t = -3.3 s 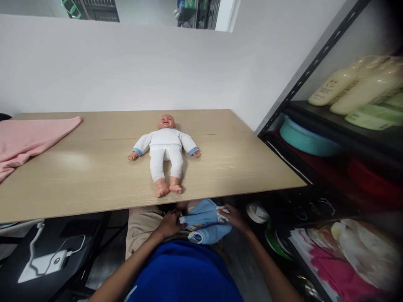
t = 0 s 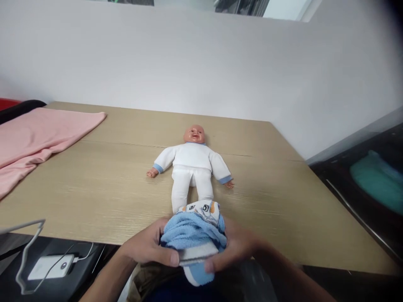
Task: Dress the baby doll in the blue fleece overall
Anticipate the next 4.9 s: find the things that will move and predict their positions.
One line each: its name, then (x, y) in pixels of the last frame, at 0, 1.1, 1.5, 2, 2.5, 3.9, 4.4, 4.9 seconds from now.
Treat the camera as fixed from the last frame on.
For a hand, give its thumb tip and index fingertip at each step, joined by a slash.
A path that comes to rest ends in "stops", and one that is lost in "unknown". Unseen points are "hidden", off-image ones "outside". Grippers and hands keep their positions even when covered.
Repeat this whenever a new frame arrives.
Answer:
blue fleece overall: (193, 236) (188, 228) (188, 220) (193, 211) (202, 206) (211, 214) (207, 205) (207, 200)
left hand: (181, 267)/(195, 249) (176, 222)/(175, 217) (178, 218)/(178, 198) (174, 207)/(177, 195) (173, 194)/(171, 192) (203, 217)/(206, 213) (200, 209)/(200, 204) (212, 199)/(211, 200)
right hand: (205, 276)/(183, 232) (192, 221)/(189, 215) (194, 220)/(189, 211) (195, 211)/(193, 206) (205, 202)/(204, 192) (219, 199)/(209, 200) (226, 205)/(214, 204) (217, 208)/(211, 197)

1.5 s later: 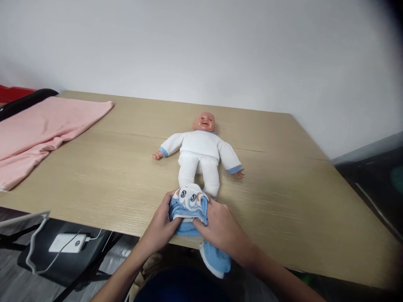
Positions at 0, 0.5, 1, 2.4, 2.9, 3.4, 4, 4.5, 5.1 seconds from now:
blue fleece overall: (191, 216) (197, 207) (207, 204) (217, 213) (213, 204) (213, 199) (216, 213) (216, 218) (215, 211)
left hand: (182, 213)/(182, 193) (178, 202)/(182, 190) (177, 189)/(175, 187) (208, 217)/(211, 213) (206, 209)/(205, 202) (219, 199)/(218, 199) (210, 209)/(210, 199) (200, 211)/(210, 198) (204, 209)/(214, 195)
right hand: (198, 217)/(194, 207) (200, 208)/(198, 203) (211, 200)/(211, 189) (226, 198)/(216, 198) (235, 206)/(221, 203) (224, 208)/(218, 195) (219, 228)/(219, 220) (218, 226)/(219, 221) (221, 216)/(222, 207)

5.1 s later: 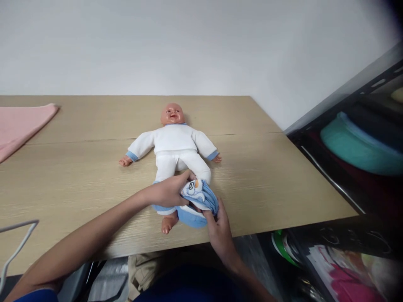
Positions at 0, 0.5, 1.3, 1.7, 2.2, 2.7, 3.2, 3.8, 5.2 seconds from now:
baby doll in white clothes: (176, 151) (176, 151) (176, 151) (176, 151) (176, 151) (176, 151) (176, 151) (176, 151) (179, 142)
blue fleece overall: (198, 202) (196, 199) (194, 192) (188, 195) (184, 186) (183, 183) (181, 181) (180, 180) (178, 170)
left hand: (187, 204)/(194, 187) (189, 200)/(196, 183) (197, 208)/(192, 198) (179, 196)/(176, 186) (160, 187)/(159, 186) (161, 174)/(158, 176) (157, 166)/(156, 168) (164, 161)/(159, 163) (159, 152)/(162, 155)
right hand: (204, 205)/(205, 195) (201, 210)/(209, 196) (209, 194)/(205, 187) (206, 183)/(207, 186) (199, 160)/(198, 162) (192, 158)/(192, 157) (199, 158)/(197, 160) (190, 159)/(194, 157) (201, 150)/(193, 153)

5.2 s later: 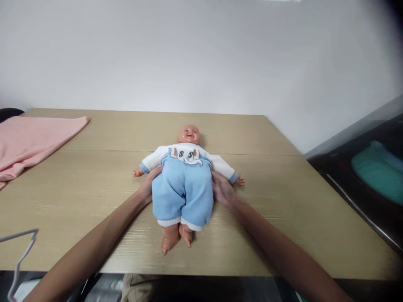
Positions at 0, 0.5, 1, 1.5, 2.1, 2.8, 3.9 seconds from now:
baby doll in white clothes: (185, 161) (185, 162) (184, 164) (185, 168) (171, 161) (161, 154) (158, 157)
left hand: (167, 167)/(169, 170) (164, 161)/(169, 160) (164, 162)/(165, 160) (161, 160)/(163, 163) (163, 160)/(163, 161) (158, 164)/(160, 164) (150, 154)/(151, 158)
right hand: (208, 169)/(200, 170) (210, 164)/(203, 161) (212, 164)/(209, 163) (211, 167)/(211, 166) (164, 146)/(159, 144) (159, 150)/(151, 149) (165, 143)/(164, 149)

